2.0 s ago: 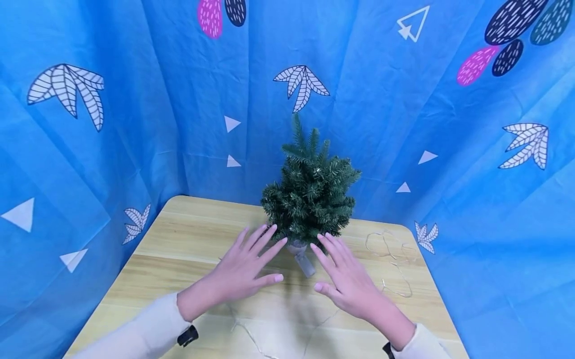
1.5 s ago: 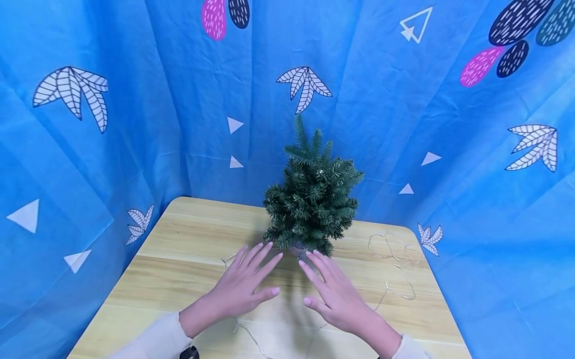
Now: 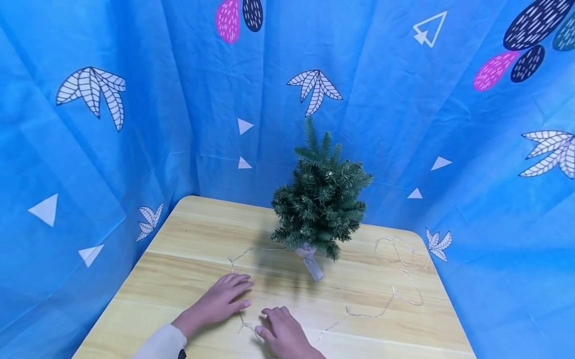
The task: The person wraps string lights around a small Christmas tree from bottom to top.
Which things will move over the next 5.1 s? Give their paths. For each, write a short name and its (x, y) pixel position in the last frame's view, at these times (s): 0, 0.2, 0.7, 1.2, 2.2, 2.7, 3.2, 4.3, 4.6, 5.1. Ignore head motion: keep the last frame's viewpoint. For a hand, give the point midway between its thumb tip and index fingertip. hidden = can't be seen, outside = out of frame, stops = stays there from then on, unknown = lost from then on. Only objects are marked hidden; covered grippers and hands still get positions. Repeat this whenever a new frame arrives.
white string lights: (325, 330) (325, 330) (324, 331) (323, 330) (294, 286) (313, 272) (340, 258) (354, 232) (359, 231) (356, 235)
left hand: (246, 294) (240, 297) (232, 304) (235, 305) (249, 302) (251, 293) (248, 271) (262, 221) (272, 219) (283, 219)
right hand: (254, 321) (251, 329) (250, 336) (256, 325) (295, 291) (330, 274) (359, 261) (394, 243) (403, 243) (407, 252)

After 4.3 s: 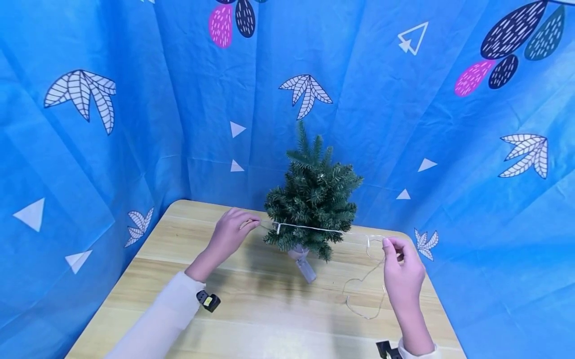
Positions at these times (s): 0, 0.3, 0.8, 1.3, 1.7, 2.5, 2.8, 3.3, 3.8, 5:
white string lights: (346, 232) (351, 231) (347, 236) (349, 242) (363, 249) (377, 257) (380, 255) (384, 243) (387, 234) (391, 229)
left hand: (255, 223) (265, 220) (277, 221) (283, 224) (328, 241) (377, 258) (375, 249) (372, 232) (378, 217) (384, 204)
right hand: (384, 242) (393, 241) (397, 251) (395, 255) (390, 256) (380, 261) (382, 262) (393, 267) (395, 277) (395, 282)

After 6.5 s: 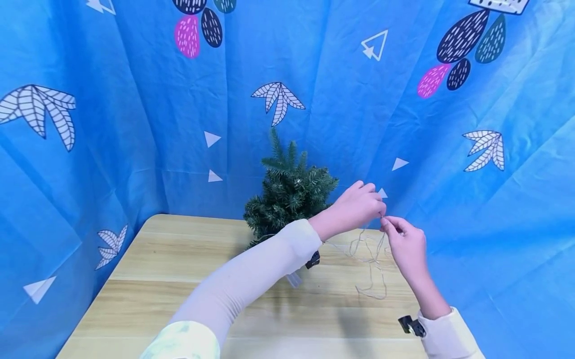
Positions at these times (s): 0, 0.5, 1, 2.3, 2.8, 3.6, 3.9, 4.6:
white string lights: (370, 234) (359, 229) (378, 211) (334, 198) (332, 156) (305, 177) (303, 177) (299, 182)
left hand: (379, 217) (373, 207) (367, 187) (325, 139) (300, 131) (280, 134) (279, 134) (272, 136)
right hand: (380, 219) (380, 228) (379, 231) (369, 214) (356, 179) (328, 141) (320, 136) (314, 130)

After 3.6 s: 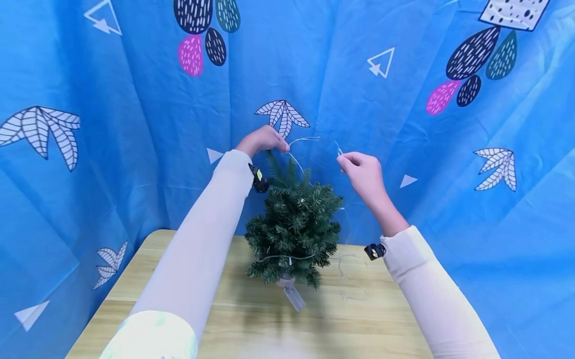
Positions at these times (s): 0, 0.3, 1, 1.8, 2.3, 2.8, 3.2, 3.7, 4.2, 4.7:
white string lights: (310, 194) (308, 194) (304, 199) (303, 219) (302, 218) (303, 218) (302, 219) (308, 215) (313, 175) (298, 190)
left hand: (285, 149) (283, 149) (277, 151) (292, 133) (297, 141) (286, 135) (277, 134) (271, 135) (250, 139) (222, 156)
right hand: (334, 158) (326, 153) (319, 147) (306, 145) (299, 144) (314, 155) (330, 164) (337, 177) (356, 197) (359, 222)

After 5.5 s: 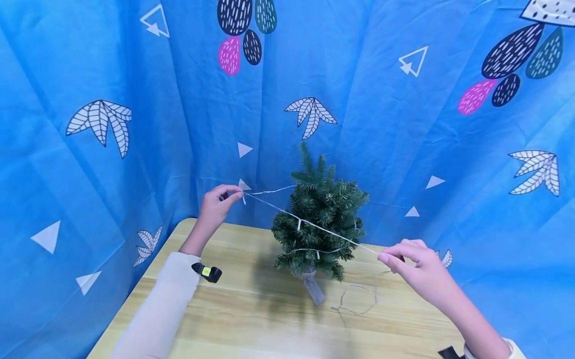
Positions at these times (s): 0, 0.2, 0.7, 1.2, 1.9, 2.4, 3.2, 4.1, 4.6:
white string lights: (314, 225) (315, 229) (336, 235) (348, 230) (348, 238) (365, 247) (419, 287) (376, 220) (379, 219)
left hand: (238, 192) (242, 201) (262, 213) (288, 216) (296, 220) (367, 229) (433, 241) (415, 183) (413, 181)
right hand: (378, 260) (388, 264) (426, 263) (457, 259) (462, 263) (443, 256) (437, 249) (451, 269) (452, 284)

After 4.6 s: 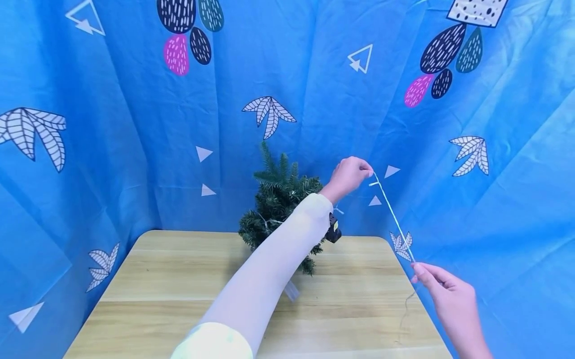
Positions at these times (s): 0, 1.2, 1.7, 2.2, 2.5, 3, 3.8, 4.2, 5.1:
white string lights: (341, 212) (363, 231) (361, 233) (346, 216) (331, 209) (321, 223) (307, 221) (303, 221) (291, 224)
left hand: (370, 173) (387, 195) (398, 217) (374, 166) (353, 143) (330, 124) (308, 91) (289, 98) (237, 145)
right hand: (411, 266) (409, 232) (398, 218) (387, 210) (376, 210) (363, 208) (350, 202) (344, 198) (314, 216)

